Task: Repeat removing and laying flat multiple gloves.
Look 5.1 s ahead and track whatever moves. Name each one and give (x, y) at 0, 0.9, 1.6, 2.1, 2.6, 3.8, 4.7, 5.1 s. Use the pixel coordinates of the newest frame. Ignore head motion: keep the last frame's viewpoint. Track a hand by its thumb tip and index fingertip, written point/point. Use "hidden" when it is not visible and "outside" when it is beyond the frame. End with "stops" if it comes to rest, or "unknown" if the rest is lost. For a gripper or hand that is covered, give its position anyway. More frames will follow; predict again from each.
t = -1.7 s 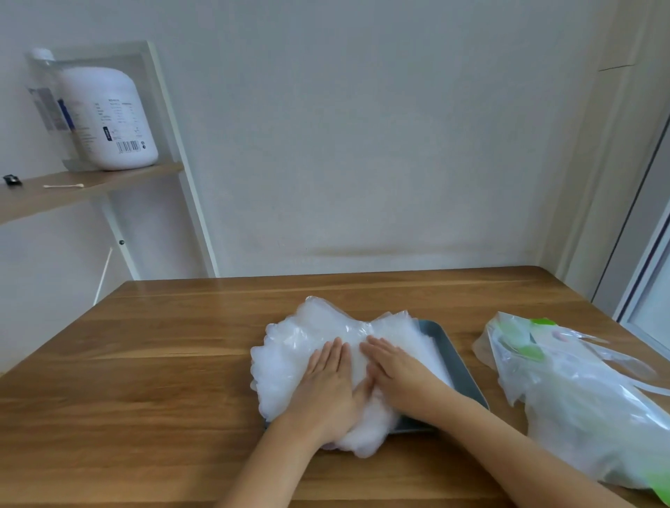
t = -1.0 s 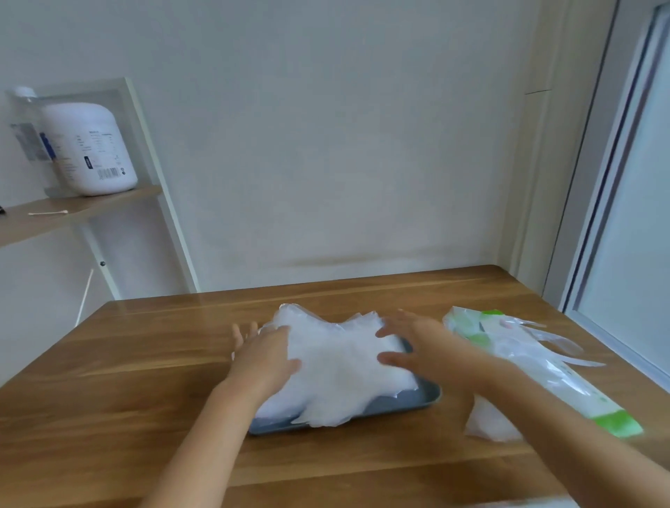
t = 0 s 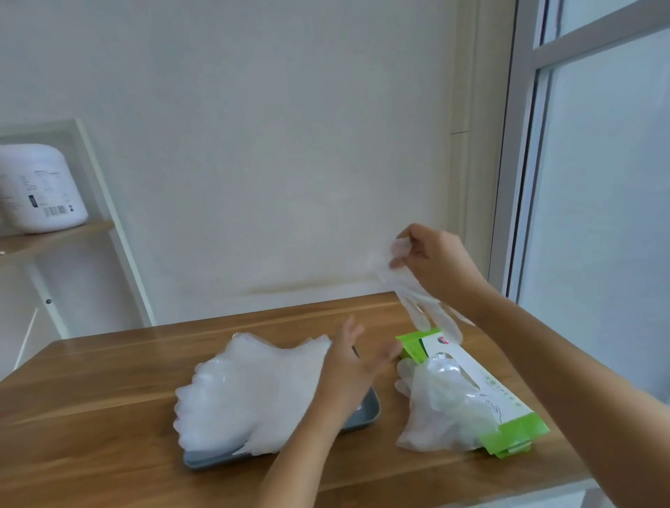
clear plastic glove: (414, 288) (303, 380) (248, 315) (267, 390) (271, 389) (260, 393) stops
clear plastic glove: hidden hidden hidden hidden (447, 404) (447, 404) (441, 393) (431, 397)
left hand: (406, 342)/(358, 308) (291, 344)/(285, 340) (214, 331)/(209, 333) (229, 373)/(255, 364) (299, 398)/(281, 361) (329, 357)/(345, 348) (423, 409)/(427, 404) (422, 370)/(423, 372)
right hand: (403, 250)/(396, 254) (285, 321)/(287, 302) (268, 301)/(270, 294) (310, 382)/(305, 381) (324, 360)/(295, 372) (388, 410)/(375, 370) (447, 405)/(440, 391) (414, 380)/(418, 380)

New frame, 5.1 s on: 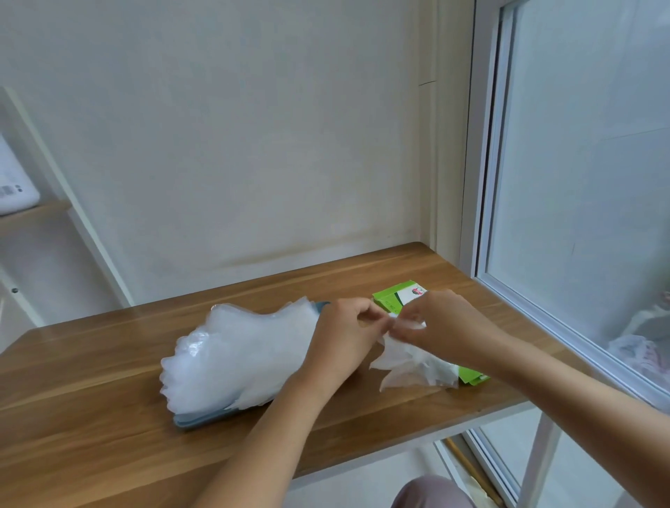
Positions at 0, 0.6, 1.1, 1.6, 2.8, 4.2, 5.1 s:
clear plastic glove: (403, 340) (398, 261) (318, 296) (215, 266) (252, 347) (242, 341) (237, 344)
left hand: (394, 316)/(394, 318) (362, 241)/(364, 252) (282, 299)/(280, 296) (185, 271)/(177, 275) (273, 360)/(265, 325) (277, 342)/(285, 342) (278, 354)/(287, 347)
right hand: (386, 326)/(391, 327) (399, 208)/(397, 208) (314, 250)/(311, 247) (258, 237)/(256, 240) (304, 297)/(305, 293) (270, 321)/(274, 308) (240, 326)/(219, 337)

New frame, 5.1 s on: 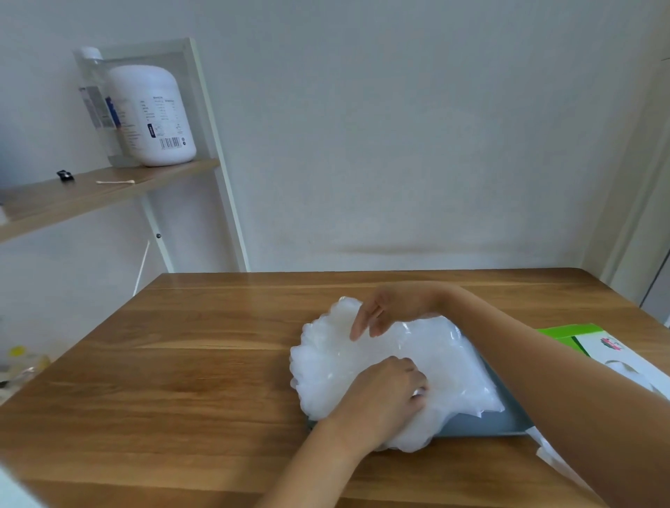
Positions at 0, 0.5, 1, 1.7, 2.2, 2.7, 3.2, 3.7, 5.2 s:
clear plastic glove: (382, 356) (372, 362) (387, 370) (387, 370) (387, 370) (387, 370) (387, 370) (387, 370) hidden
clear plastic glove: hidden (620, 415) (620, 415) (611, 413) (607, 417) (611, 417) outside (639, 349) (373, 332)
clear plastic glove: hidden hidden hidden hidden hidden hidden (644, 444) (648, 430) (648, 430)
left hand: (424, 380)/(428, 371) (430, 398)/(391, 338) (411, 400)/(361, 333) (575, 452)/(552, 402) (627, 476)/(591, 427) (577, 445)/(580, 445) (556, 446)/(591, 449) (617, 384)/(501, 252) (392, 362)/(397, 356)
right hand: (375, 330)/(352, 338) (396, 347)/(373, 335) (404, 376)/(417, 331) (578, 466)/(575, 428) (601, 433)/(601, 433) (637, 394)/(629, 403) outside (574, 272)/(582, 291) (439, 342)/(436, 342)

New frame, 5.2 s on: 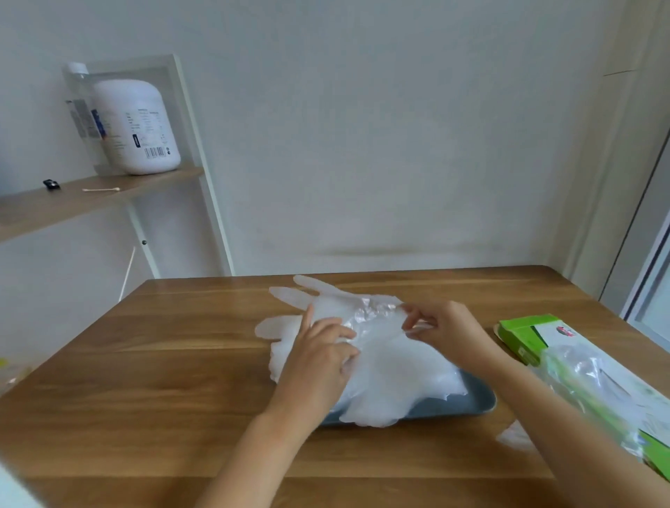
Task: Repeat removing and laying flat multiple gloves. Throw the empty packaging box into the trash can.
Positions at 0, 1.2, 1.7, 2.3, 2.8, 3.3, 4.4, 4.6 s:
clear plastic glove: (345, 325) (370, 353) (366, 362) stops
clear plastic glove: (581, 393) (581, 393) (581, 393) (581, 393) (571, 399) (591, 417) (289, 285) (280, 273)
left hand: (363, 351)/(368, 347) (399, 364)/(376, 330) (405, 379)/(356, 330) (388, 342)/(365, 311) (514, 450)/(523, 417) (571, 463)/(521, 349) (278, 246)/(273, 240) (276, 246)/(275, 240)
right hand: (409, 334)/(405, 333) (450, 320)/(437, 322) (390, 361)/(386, 333) (390, 357)/(396, 323) (533, 454)/(547, 450) (564, 405)/(562, 405) (336, 244)/(334, 241) (339, 234)/(330, 232)

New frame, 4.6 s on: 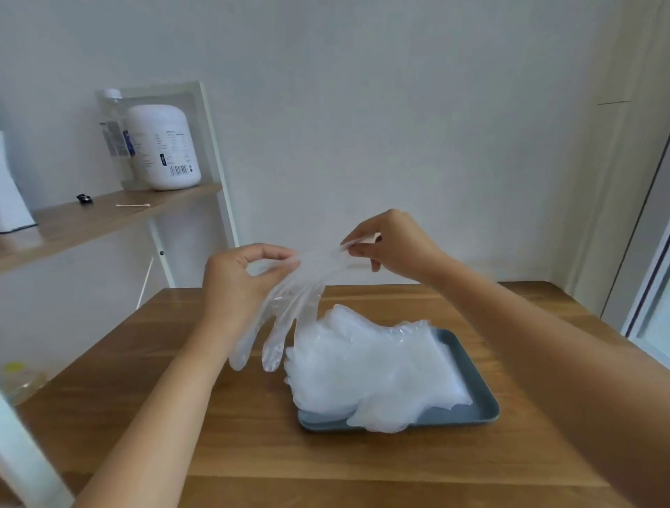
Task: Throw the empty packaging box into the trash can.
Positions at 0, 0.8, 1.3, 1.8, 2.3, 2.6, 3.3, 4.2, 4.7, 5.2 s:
clear plastic glove: (298, 285) (379, 362) (371, 365) stops
green and white glove box: (596, 402) (596, 402) (596, 402) (596, 402) (596, 402) (596, 402) (561, 387) (342, 334) outside outside
left hand: (297, 261)/(296, 255) (385, 342)/(396, 358) (401, 360)/(384, 332) (399, 371)/(375, 339) (408, 384)/(359, 337) (393, 398)/(343, 343) (506, 436)/(506, 421) (327, 323)/(329, 306) outside/(94, 493) outside
right hand: (352, 250)/(344, 248) (439, 350)/(416, 347) (441, 347)/(418, 348) (439, 349)/(427, 349) (401, 365)/(387, 343) (397, 370)/(400, 339) (546, 401)/(593, 356) (350, 386)/(368, 319) outside outside

